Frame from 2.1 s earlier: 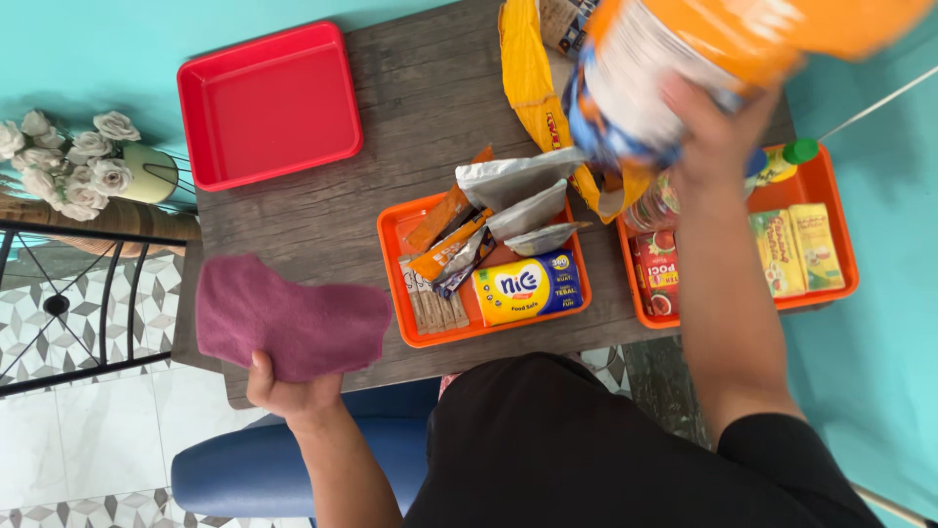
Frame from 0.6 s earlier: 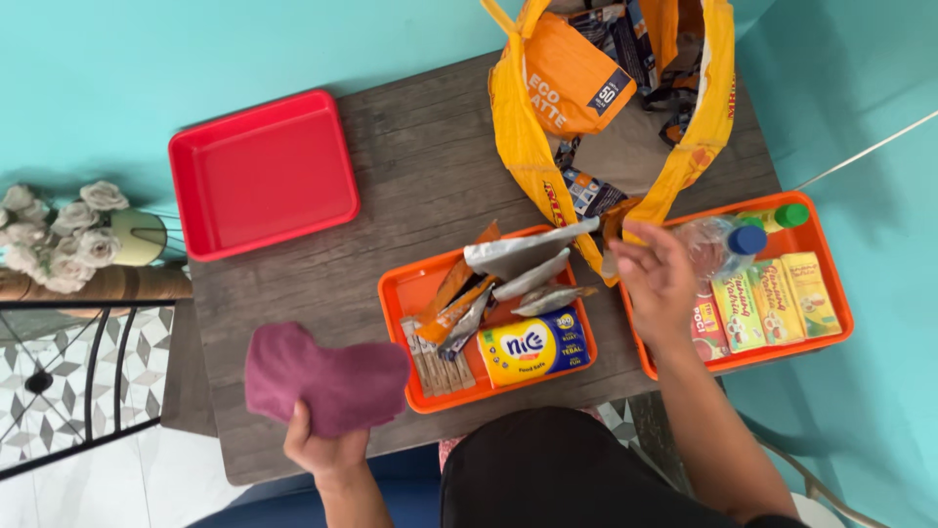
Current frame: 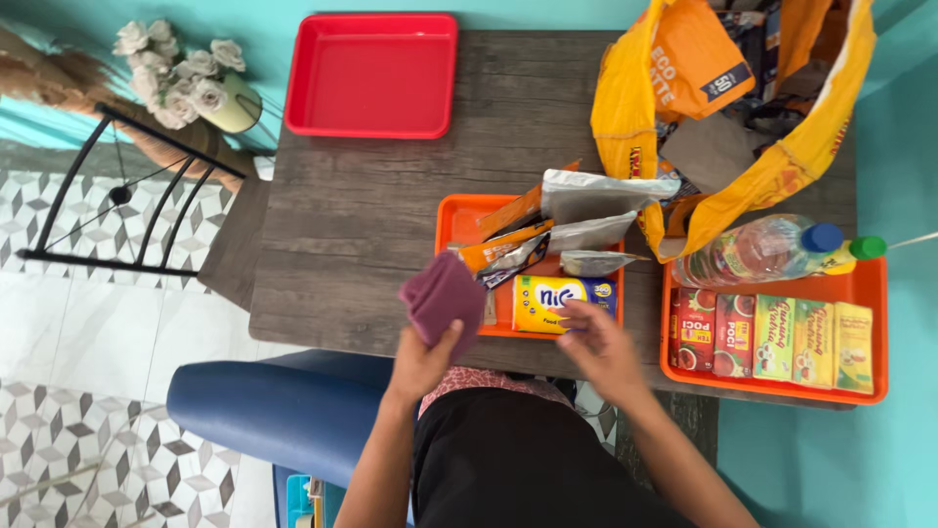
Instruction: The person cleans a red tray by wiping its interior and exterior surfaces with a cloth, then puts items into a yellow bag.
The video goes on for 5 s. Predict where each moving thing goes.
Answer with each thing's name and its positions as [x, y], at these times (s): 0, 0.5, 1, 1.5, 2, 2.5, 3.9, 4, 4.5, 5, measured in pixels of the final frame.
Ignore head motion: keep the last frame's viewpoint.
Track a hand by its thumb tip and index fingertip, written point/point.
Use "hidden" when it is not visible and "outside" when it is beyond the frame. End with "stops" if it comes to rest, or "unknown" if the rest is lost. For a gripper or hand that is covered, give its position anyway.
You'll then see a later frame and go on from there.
purple cloth: [444, 301] [423, 343] [421, 327] [411, 336] [449, 336] [451, 332] [474, 228] [468, 232] [411, 243] [389, 248]
orange tray with pouches, sachets and tissue pack: [528, 268] [528, 268] [532, 267] [504, 262] [498, 227] [505, 216] [520, 104] [503, 104] stops
red plastic tray: [372, 76] [372, 76] [372, 76] [372, 76] [372, 76] [372, 76] [372, 76] [372, 76] [372, 76] [378, 98]
left hand: [458, 325]/[461, 314] [424, 316]/[424, 313] [440, 312]/[419, 306] [428, 325]/[405, 317] [466, 338]/[445, 330] [461, 328]/[441, 319] [480, 210]/[454, 189] [473, 212]/[450, 189] [407, 232]/[410, 224] [387, 237]/[391, 229]
right hand: [563, 339]/[565, 305] [615, 335]/[634, 321] [613, 330]/[636, 309] [582, 284]/[604, 267] [574, 229]/[606, 212] [530, 295]/[553, 265] [566, 214]/[598, 214] [560, 225]/[583, 217] [427, 125]/[445, 120] [453, 140]/[462, 144]

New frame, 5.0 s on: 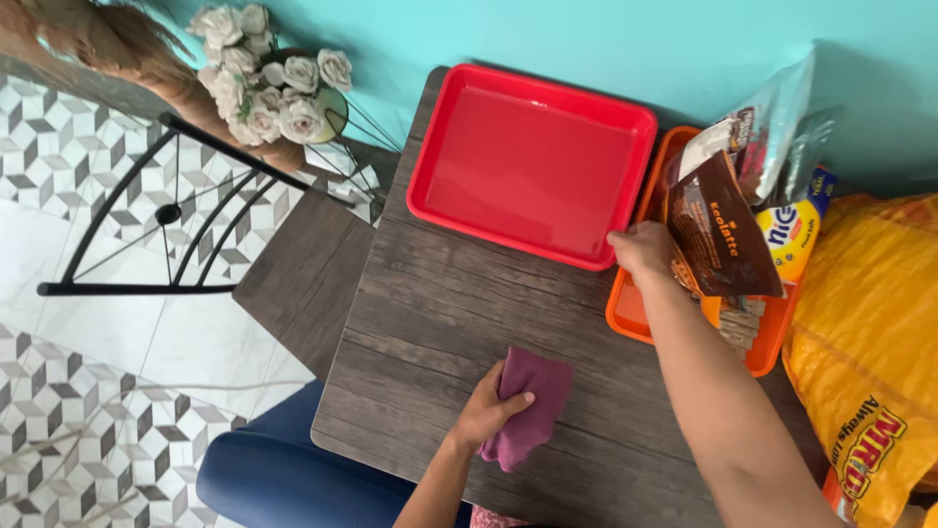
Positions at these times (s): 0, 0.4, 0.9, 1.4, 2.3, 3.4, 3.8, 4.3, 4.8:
purple cloth: [528, 405] [530, 417] [534, 410] [459, 463] [462, 511] outside [511, 521] [520, 472] [545, 419]
red plastic tray: [531, 166] [537, 163] [553, 169] [575, 378] [642, 414] [635, 429] [634, 476] [602, 479] [600, 475]
left hand: [532, 398]/[526, 366] [532, 406]/[527, 374] [535, 408]/[532, 376] [446, 421]/[453, 400] [455, 506]/[460, 471] outside/[523, 488] outside/[498, 477] [520, 502]/[492, 471] [581, 452]/[568, 408]
right hand: [611, 236]/[620, 243] [616, 232]/[630, 233] [629, 260]/[638, 253] [695, 475]/[700, 458] [707, 512]/[729, 502] outside/[706, 517] outside outside outside/[714, 519]

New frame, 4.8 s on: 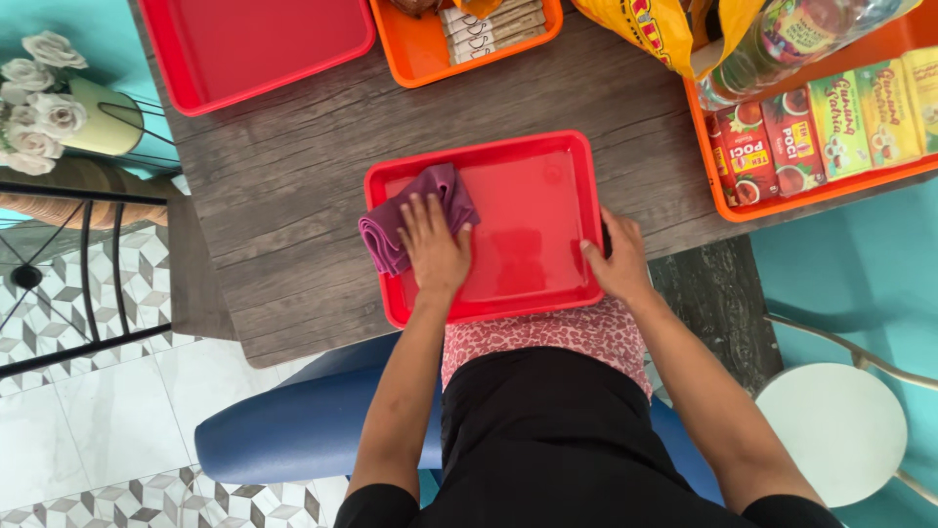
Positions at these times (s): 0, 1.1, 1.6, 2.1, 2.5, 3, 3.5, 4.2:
purple cloth: [416, 216] [533, 210] [449, 245] [432, 235] [437, 185] [449, 146] [440, 228] [390, 154]
red plastic tray: [485, 229] [498, 202] [502, 199] [501, 193] [505, 183] [507, 177] [523, 185] [473, 211]
left hand: [468, 227]/[428, 195] [562, 259]/[572, 240] [488, 273]/[480, 256] [455, 265]/[436, 222] [451, 227]/[444, 170] [473, 188]/[468, 134] [435, 230]/[437, 215] [430, 144]/[379, 140]
right hand: [586, 245]/[600, 203] [598, 232]/[613, 196] [605, 230]/[620, 198] [601, 225]/[623, 186] [600, 225]/[624, 171] [601, 219]/[630, 170] [610, 238]/[642, 192] [586, 328]/[600, 284]

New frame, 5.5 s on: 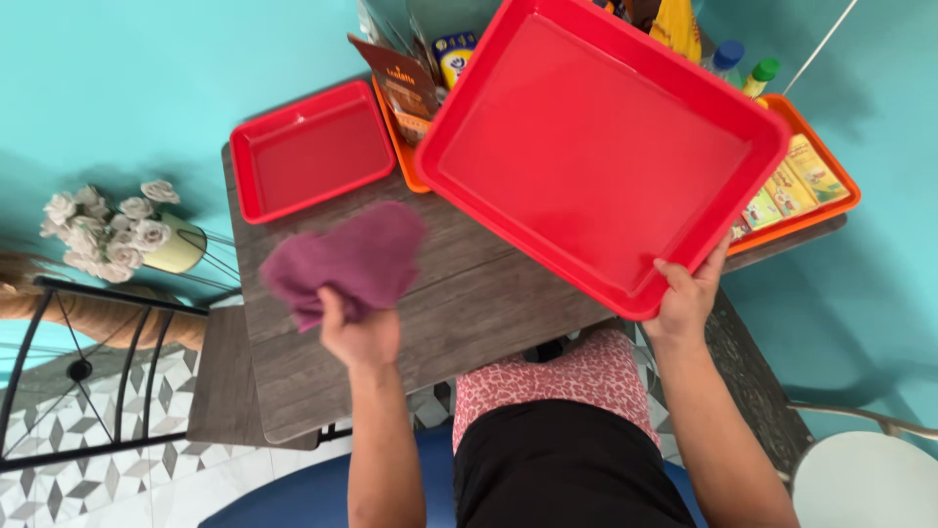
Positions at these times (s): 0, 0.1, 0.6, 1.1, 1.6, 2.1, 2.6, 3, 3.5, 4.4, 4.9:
purple cloth: [344, 261] [331, 266] [558, 309] [358, 184] [386, 202] [443, 251] [519, 267] [448, 251] [408, 243] [423, 323] [419, 314]
red plastic tray: [601, 153] [572, 148] [495, 162] [495, 266] [509, 285] [511, 236] [516, 216] [491, 243] [516, 258] [462, 290] [463, 275]
left hand: [323, 290]/[333, 254] [305, 299]/[310, 261] [583, 348]/[577, 305] [395, 194]/[365, 171] [410, 225]/[383, 207] [485, 279]/[445, 243] [544, 305]/[531, 264] [500, 276]/[475, 242] [433, 244]/[419, 239] [467, 349]/[433, 304] [454, 307]/[407, 298]
right hand: [658, 264]/[723, 213] [649, 269]/[701, 222] [584, 283]/[543, 278] [555, 349]/[529, 335] [557, 341]/[527, 348] [553, 296]/[553, 254] [572, 299]/[550, 240] [576, 278]/[556, 250] [623, 258]/[609, 245] [565, 315]/[579, 282] [543, 309]/[549, 261]

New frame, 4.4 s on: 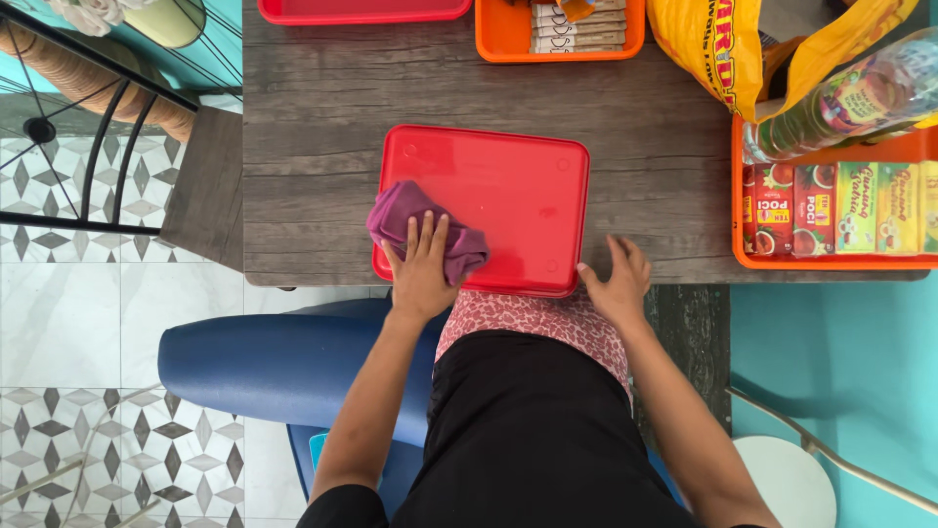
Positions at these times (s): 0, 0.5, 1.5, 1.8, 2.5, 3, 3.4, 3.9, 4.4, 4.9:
purple cloth: [427, 232] [424, 217] [399, 141] [529, 205] [393, 241] [369, 190] [391, 167] [332, 148] [471, 159] [354, 158]
red plastic tray: [482, 210] [489, 190] [487, 184] [481, 189] [485, 202] [496, 164] [447, 176] [458, 183] [443, 169] [491, 174]
left hand: [467, 276]/[444, 215] [466, 222]/[415, 193] [435, 146]/[392, 108] [560, 239]/[541, 185] [405, 230]/[371, 213] [351, 192]/[357, 182] [424, 189]/[398, 156] [342, 123]/[315, 105] [512, 197]/[496, 166] [333, 125]/[329, 117]
right hand: [581, 270]/[610, 238] [560, 255]/[587, 203] [550, 251]/[581, 199] [553, 252]/[578, 203] [568, 206]/[579, 193] [618, 188]/[602, 172] [564, 230]/[561, 186] [568, 235]/[567, 193] [568, 223]/[564, 192] [614, 228]/[601, 212]

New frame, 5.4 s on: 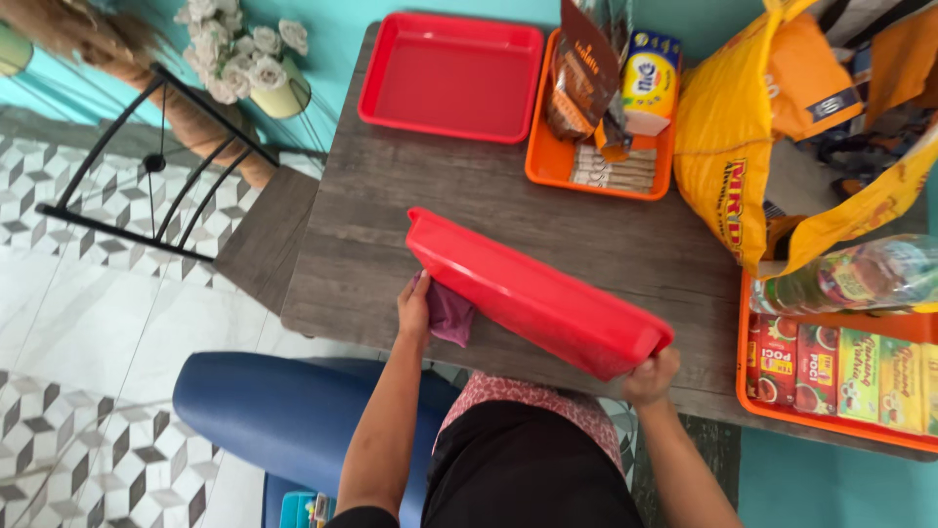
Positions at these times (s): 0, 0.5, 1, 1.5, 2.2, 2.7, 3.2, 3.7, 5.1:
purple cloth: [447, 309] [445, 284] [420, 294] [408, 279] [430, 256] [461, 222] [460, 216] [604, 271] [504, 296]
red plastic tray: [538, 295] [518, 273] [528, 305] [521, 322] [525, 306] [553, 288] [574, 284] [602, 272] [656, 281]
left hand: [423, 273]/[433, 268] [409, 254]/[425, 246] [393, 259]/[417, 249] [390, 262]/[422, 243] [418, 222]/[447, 212] [459, 199]/[454, 200] [465, 207]/[451, 194] [601, 317]/[613, 285] [516, 272]/[520, 249]
right hand: [642, 356]/[629, 330] [600, 362]/[588, 351] [652, 364]/[641, 360] [654, 354]/[663, 358] [653, 343]/[656, 339] [629, 348]/[656, 322] [610, 371]/[670, 355] [622, 364]/[660, 365] [719, 321]/[775, 291]

